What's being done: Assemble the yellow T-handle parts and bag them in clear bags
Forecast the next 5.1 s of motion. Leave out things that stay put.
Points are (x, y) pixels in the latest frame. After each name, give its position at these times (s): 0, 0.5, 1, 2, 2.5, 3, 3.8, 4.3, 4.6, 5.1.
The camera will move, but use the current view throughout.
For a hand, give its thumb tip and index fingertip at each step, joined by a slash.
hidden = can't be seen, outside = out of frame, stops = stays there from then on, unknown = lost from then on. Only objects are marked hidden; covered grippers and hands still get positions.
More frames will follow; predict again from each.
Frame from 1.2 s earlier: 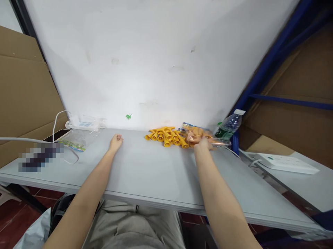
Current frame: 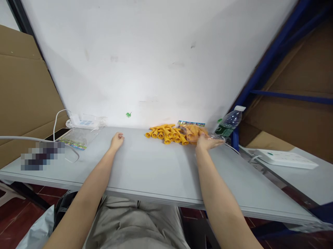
clear bag with colorful header: (78, 138) (78, 138) (78, 138) (84, 137) (113, 128) (128, 133) (127, 133) stops
left hand: (122, 137)/(123, 135) (123, 138)/(124, 136) (123, 138)/(126, 137) (111, 139)/(104, 135) (129, 142)/(128, 140) (126, 139)/(127, 137) (125, 140)/(125, 139) stops
right hand: (201, 133)/(221, 137) (180, 129)/(185, 119) (154, 144)/(149, 143) (154, 144)/(149, 143) (154, 144)/(149, 143) (154, 144)/(149, 143) (148, 138)/(147, 132) (149, 139)/(148, 138) (153, 140)/(153, 138) (153, 142)/(157, 143)

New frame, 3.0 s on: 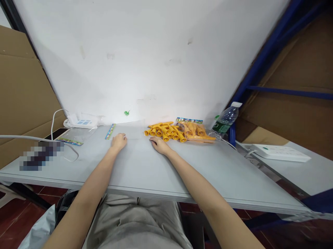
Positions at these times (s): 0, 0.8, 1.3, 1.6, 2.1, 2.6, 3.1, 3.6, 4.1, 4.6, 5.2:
clear bag with colorful header: (126, 131) (126, 131) (125, 132) (125, 132) (124, 132) (123, 133) (121, 132) (119, 133) (116, 135) (119, 136) (127, 136)
yellow T-handle part: hidden hidden hidden (149, 132) (150, 134) (152, 132) (143, 139) stops
left hand: (125, 137)/(126, 136) (124, 138)/(124, 137) (123, 139)/(123, 137) (123, 139)/(123, 137) (122, 139)/(121, 138) (122, 139)/(122, 138) (118, 139)/(119, 137) (125, 138)/(127, 134) (130, 138)/(126, 138) (130, 138)/(131, 140) (138, 141)/(140, 143)
right hand: (153, 142)/(148, 141) (147, 136)/(145, 130) (148, 137)/(147, 136) (152, 138)/(152, 135) (151, 140)/(155, 140) (157, 129)/(159, 132) (149, 137)/(151, 136) (147, 143)/(149, 139) (147, 142)/(147, 140) (146, 143)/(145, 141) (142, 144)/(141, 140)

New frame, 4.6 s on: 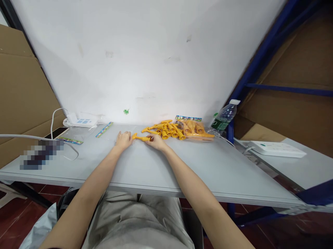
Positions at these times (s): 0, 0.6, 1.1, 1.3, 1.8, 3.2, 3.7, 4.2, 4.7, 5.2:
clear bag with colorful header: (119, 134) (127, 134) (132, 135) (133, 136) (132, 135) (124, 135) (129, 138) (135, 140) (135, 140) (132, 138)
yellow T-handle part: (141, 138) (143, 139) (134, 136) (132, 136) (129, 137) (122, 138) (128, 139) (134, 143) (137, 144) (132, 141)
yellow T-handle part: hidden hidden hidden hidden hidden (155, 124) (142, 136) (140, 136) (138, 134) (133, 133)
left hand: (130, 137)/(130, 138) (138, 139)/(139, 141) (114, 134)/(115, 132) (115, 133)/(116, 131) (116, 132)/(117, 129) (117, 133)/(119, 135) (123, 134)/(125, 133) (132, 137)/(133, 135) (134, 138)/(134, 134) (127, 136)/(127, 134)
right hand: (146, 141)/(145, 139) (142, 143)/(141, 138) (140, 141)/(140, 138) (137, 140)/(138, 138) (131, 140)/(130, 138) (158, 128)/(157, 126) (148, 138)/(147, 135) (143, 140)/(145, 138) (143, 134)/(144, 135) (150, 133)/(148, 132)

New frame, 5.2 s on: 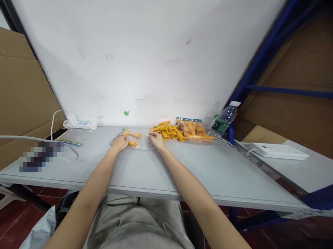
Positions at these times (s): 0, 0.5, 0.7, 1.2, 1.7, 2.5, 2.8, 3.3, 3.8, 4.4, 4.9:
yellow T-handle part: hidden hidden hidden (158, 128) (162, 117) (147, 140) (147, 139) (146, 137) (147, 137) (141, 135) (139, 137)
left hand: (127, 138)/(127, 136) (121, 137)/(121, 138) (119, 137)/(119, 137) (118, 136)/(119, 137) (117, 137)/(118, 136) (126, 136)/(128, 132) (128, 139)/(131, 134) (130, 140)/(133, 136) (131, 141)/(135, 139) (132, 140)/(130, 133) (132, 138)/(129, 132)
right hand: (150, 135)/(148, 134) (162, 134)/(163, 128) (160, 131)/(159, 124) (155, 131)/(152, 131) (157, 119)/(156, 119) (151, 140)/(152, 137) (152, 142)/(151, 142) (154, 141)/(152, 142) (156, 141)/(153, 141) (147, 141)/(148, 138) (148, 141)/(145, 137)

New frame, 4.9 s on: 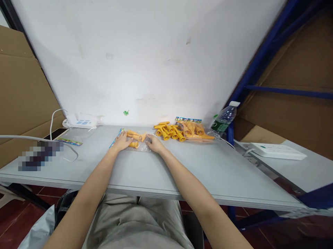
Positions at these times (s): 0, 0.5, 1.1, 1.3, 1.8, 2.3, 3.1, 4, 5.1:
yellow T-handle part: hidden hidden (162, 129) (165, 126) (153, 139) (147, 139) (146, 143) hidden (134, 139)
left hand: (132, 138)/(129, 131) (127, 136)/(123, 131) (121, 137)/(121, 132) (121, 138)/(121, 132) (125, 138)/(122, 130) (126, 139)/(126, 132) (124, 134)/(125, 131) (127, 134)/(126, 131) (121, 133)/(122, 132)
right hand: (148, 141)/(144, 136) (164, 137)/(161, 132) (163, 129)/(164, 125) (163, 125)/(167, 120) (153, 141)/(151, 137) (150, 142)/(147, 139) (153, 139)/(153, 141) unknown

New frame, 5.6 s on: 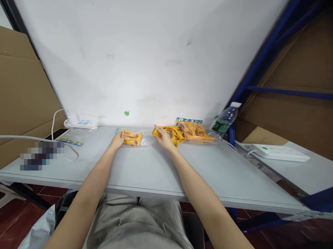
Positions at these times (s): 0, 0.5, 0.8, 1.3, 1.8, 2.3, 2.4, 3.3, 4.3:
clear bag with colorful header: (131, 138) (132, 139) (133, 139) (135, 140) (136, 141) (135, 142) (136, 141) (137, 142) (134, 150)
yellow T-handle part: (157, 131) (153, 141) (153, 143) (148, 141) (144, 140) (140, 141) (139, 141) hidden hidden
left hand: (123, 134)/(124, 132) (124, 134)/(125, 132) (124, 134)/(125, 132) (125, 133)/(128, 132) (132, 134)/(135, 134) (133, 133)/(134, 133) (134, 135)/(132, 132) unknown
right hand: (154, 135)/(153, 126) (158, 144)/(158, 143) (157, 144)/(157, 145) (152, 142)/(152, 142) (146, 143)/(146, 144) (144, 143)/(141, 143) (147, 143)/(141, 141) (149, 141)/(149, 140) (156, 133)/(158, 133)

